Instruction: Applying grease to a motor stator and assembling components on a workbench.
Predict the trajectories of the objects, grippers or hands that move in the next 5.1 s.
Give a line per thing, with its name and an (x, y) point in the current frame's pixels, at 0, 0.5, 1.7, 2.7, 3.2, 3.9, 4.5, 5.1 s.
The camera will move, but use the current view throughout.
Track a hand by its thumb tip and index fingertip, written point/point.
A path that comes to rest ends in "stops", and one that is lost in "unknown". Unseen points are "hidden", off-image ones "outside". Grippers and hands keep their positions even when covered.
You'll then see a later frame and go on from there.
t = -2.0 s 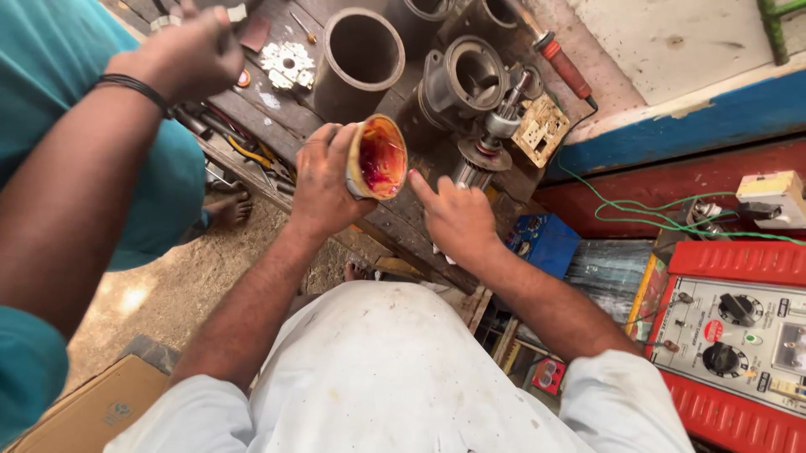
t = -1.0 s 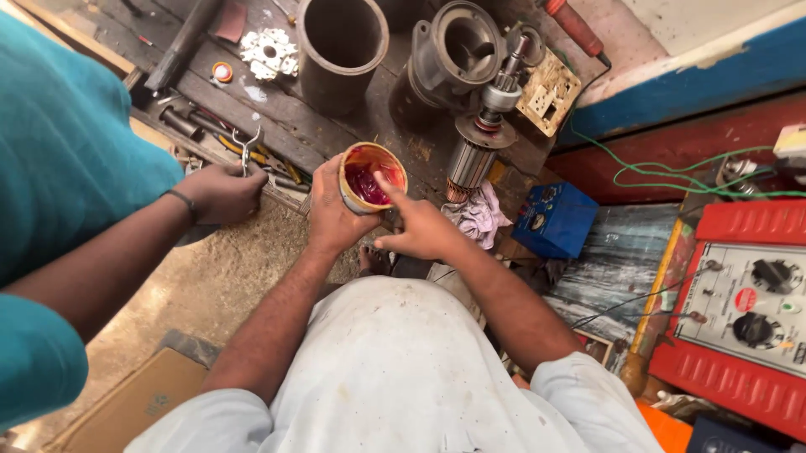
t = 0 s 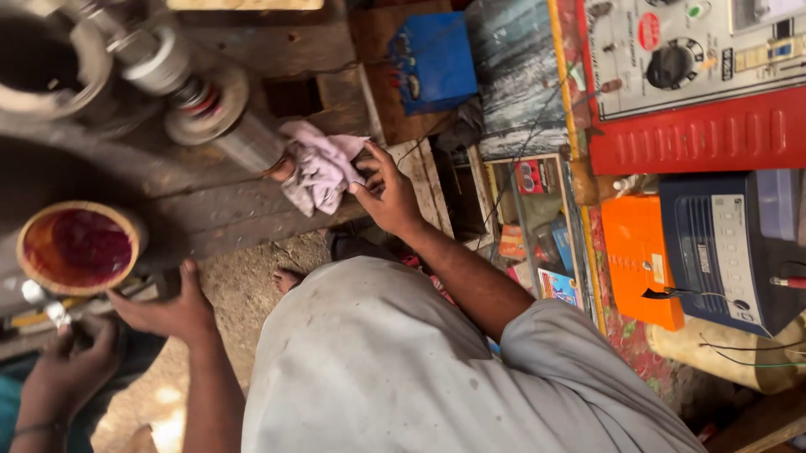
pink rag: (321, 167) (321, 167) (258, 189) (115, 325) outside (19, 280) (230, 201) (330, 169)
left hand: (189, 265)/(111, 292) (268, 280)/(254, 281) (249, 216)/(238, 184) (12, 354)/outside outside outside (263, 252)/(284, 232) (297, 157)/(292, 122)
right hand: (354, 188)/(372, 140) (412, 163)/(430, 136) (347, 247)/(337, 157) (183, 374)/(160, 369) (191, 301)/(99, 267) (171, 357)/(45, 331) (260, 243)/(251, 198) (423, 218)/(336, 186)

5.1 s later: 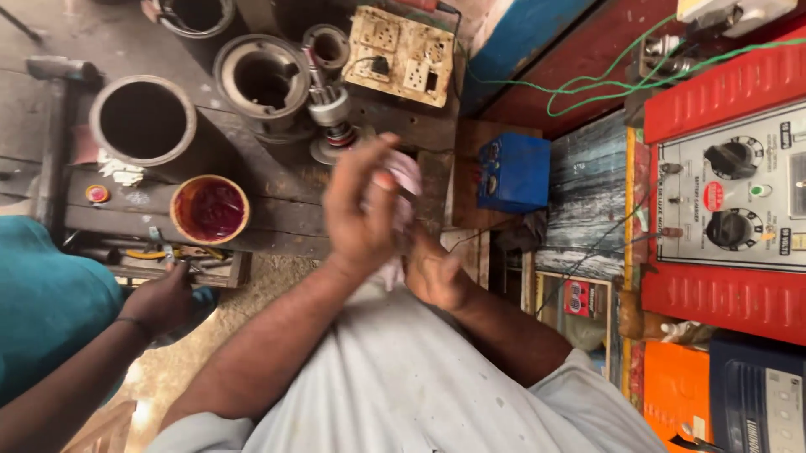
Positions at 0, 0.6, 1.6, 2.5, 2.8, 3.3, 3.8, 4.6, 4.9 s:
pink rag: (401, 195) (394, 144) (454, 93) (453, 144) (461, 121) (457, 138) (457, 138) (444, 146) (450, 139)
motor armature with pinion gear: (338, 130) (338, 130) (338, 130) (373, 136) (379, 138) (416, 175) (346, 182) (314, 181) (311, 190)
left hand: (381, 176)/(387, 150) (383, 119)/(374, 108) (376, 125)/(330, 114) (389, 107)/(352, 114) (397, 128)/(362, 108) (434, 186)/(411, 140) (360, 204)/(328, 159) (335, 192)/(302, 151) (336, 201)/(308, 164)
right hand: (460, 263)/(396, 212) (413, 234)/(417, 172) (453, 91)/(457, 78) (440, 153)/(445, 110) (439, 176)/(437, 123) (406, 219)/(395, 178) (344, 228)/(330, 194) (458, 160)/(480, 139) (452, 151)/(458, 139)

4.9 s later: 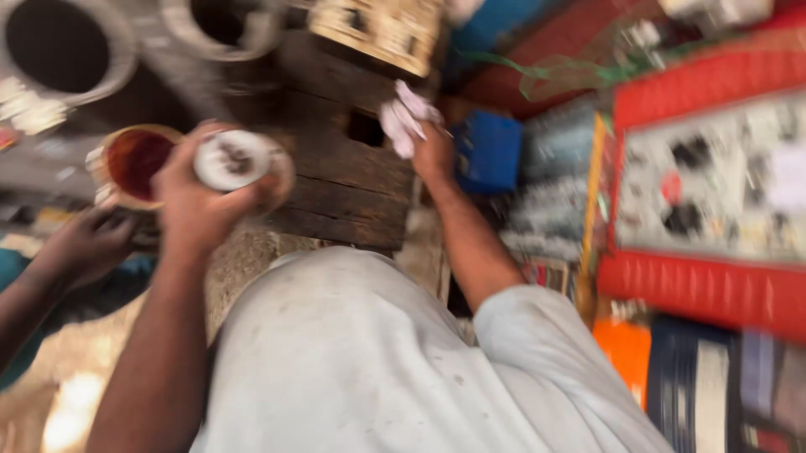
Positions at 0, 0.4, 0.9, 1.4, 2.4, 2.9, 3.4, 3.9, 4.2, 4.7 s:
pink rag: (405, 120) (416, 144) (392, 197) stops
motor armature with pinion gear: (242, 166) (253, 175) (233, 197) (214, 217) (269, 216) (294, 216) (305, 226) hidden hidden hidden
dark grey rag: hidden (512, 187) (497, 198) (509, 213) (231, 207) (320, 185) (283, 285) (239, 230) (294, 244) (287, 259)
right hand: (407, 133)/(414, 120) (386, 189)/(409, 149) (492, 212)/(516, 205) (518, 219)/(515, 220) (314, 236)/(306, 218) (353, 154)/(380, 146) (313, 248)/(290, 221) (313, 268)/(295, 263) (312, 252)/(315, 241) (300, 263)/(307, 260)

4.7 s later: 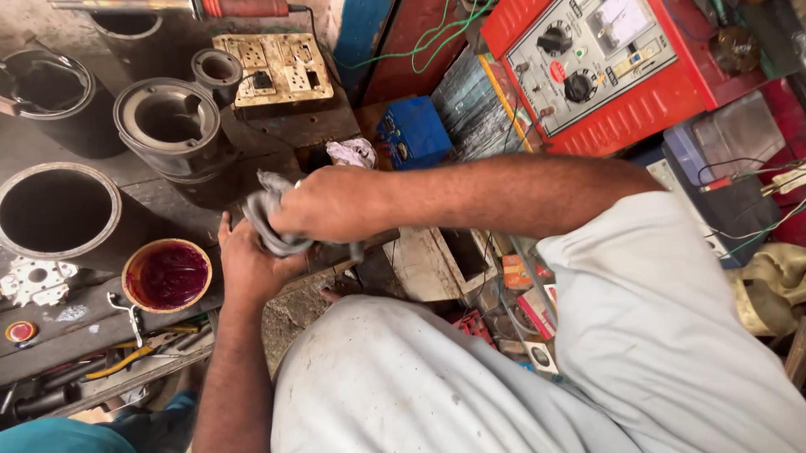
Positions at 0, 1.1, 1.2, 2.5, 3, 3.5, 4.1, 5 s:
motor armature with pinion gear: hidden (262, 197) (263, 195) (245, 223) (227, 236) (233, 232) (236, 226) (247, 237)
dark grey rag: (275, 214) (253, 208) (257, 208) (438, 251) (461, 127) (455, 168) stops
cigarette: hidden hidden hidden hidden hidden (381, 164) (350, 146) (193, 54)
left hand: (313, 251)/(290, 223) (255, 207)/(241, 183) (252, 208)/(241, 183) (269, 231)/(233, 196) (255, 238)/(209, 216) (254, 233)/(208, 210) (263, 226)/(208, 210) (274, 238)/(230, 215)
right hand: (295, 238)/(300, 235) (245, 199)/(259, 178) (243, 190)/(262, 171) (421, 224)/(434, 224) (454, 144)/(471, 124) (377, 174)/(375, 160) (246, 201)/(224, 185) (200, 172)/(166, 132)

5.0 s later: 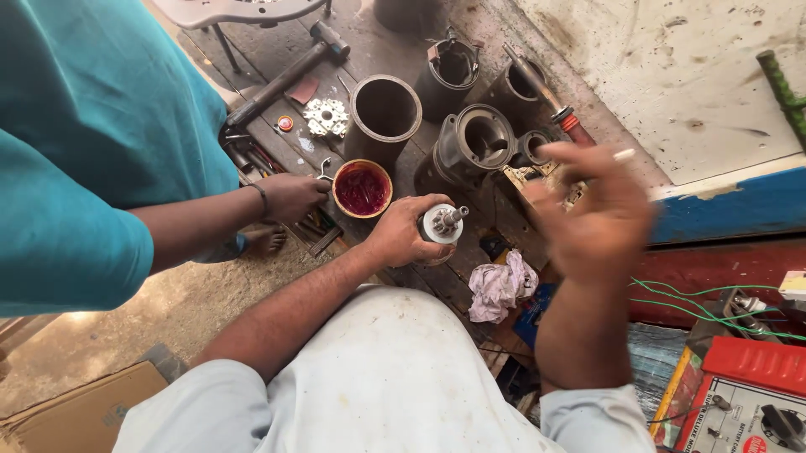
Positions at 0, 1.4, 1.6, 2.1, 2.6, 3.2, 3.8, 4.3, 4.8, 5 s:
pink rag: (501, 286) (501, 286) (501, 286) (501, 286) (501, 286) (501, 286) (501, 286) (501, 286) (497, 286) (483, 295)
motor armature with pinion gear: (441, 229) (440, 214) (439, 213) (446, 217) (448, 227) (435, 227) (434, 224) (437, 222) (431, 217) (431, 217)
cigarette: (620, 156) (473, 280) (470, 280) hidden hidden (485, 259) hidden hidden (517, 295) (523, 289)
left hand: (451, 250)/(451, 210) (453, 233)/(451, 189) (455, 230)/(451, 187) (452, 237)/(449, 194) (437, 263)/(445, 186) (442, 247)/(443, 203) (446, 239)/(442, 200) (450, 232)/(441, 196) (445, 224)/(430, 189) (447, 224)/(432, 192)
right hand: (522, 187)/(546, 158) (475, 287)/(473, 274) (471, 288)/(469, 275) (452, 242)/(469, 208) (435, 237)/(459, 206) (473, 258)/(480, 222) (472, 275)/(467, 258) (479, 278)/(475, 262) (483, 304)/(485, 280) (486, 293)/(490, 286)

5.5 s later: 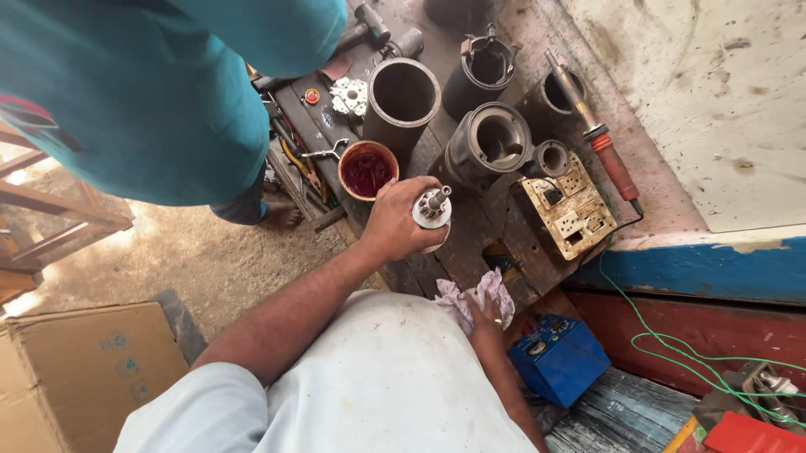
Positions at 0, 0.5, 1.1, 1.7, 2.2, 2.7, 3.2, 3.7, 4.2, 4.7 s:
motor armature with pinion gear: (431, 214) (440, 220) stops
cigarette: (497, 321) hidden hidden (494, 309) (472, 307) (494, 323) (501, 326) hidden hidden hidden
left hand: (444, 228)/(439, 189) (450, 234)/(449, 193) (445, 249)/(453, 206) (444, 250)/(452, 204) (440, 250)/(450, 203) (435, 248)/(445, 203) (438, 249)/(446, 206) (440, 245)/(448, 198) (441, 244)/(449, 200) (450, 242)/(447, 199)
right hand: (456, 325)/(464, 294) (461, 305)/(480, 279) (456, 301)/(474, 276) (480, 289)/(473, 290) (455, 293)/(461, 280) (443, 308)/(467, 286) (453, 305)/(480, 285) (436, 319)/(458, 299) (447, 311)/(468, 293) (465, 305)/(477, 282)

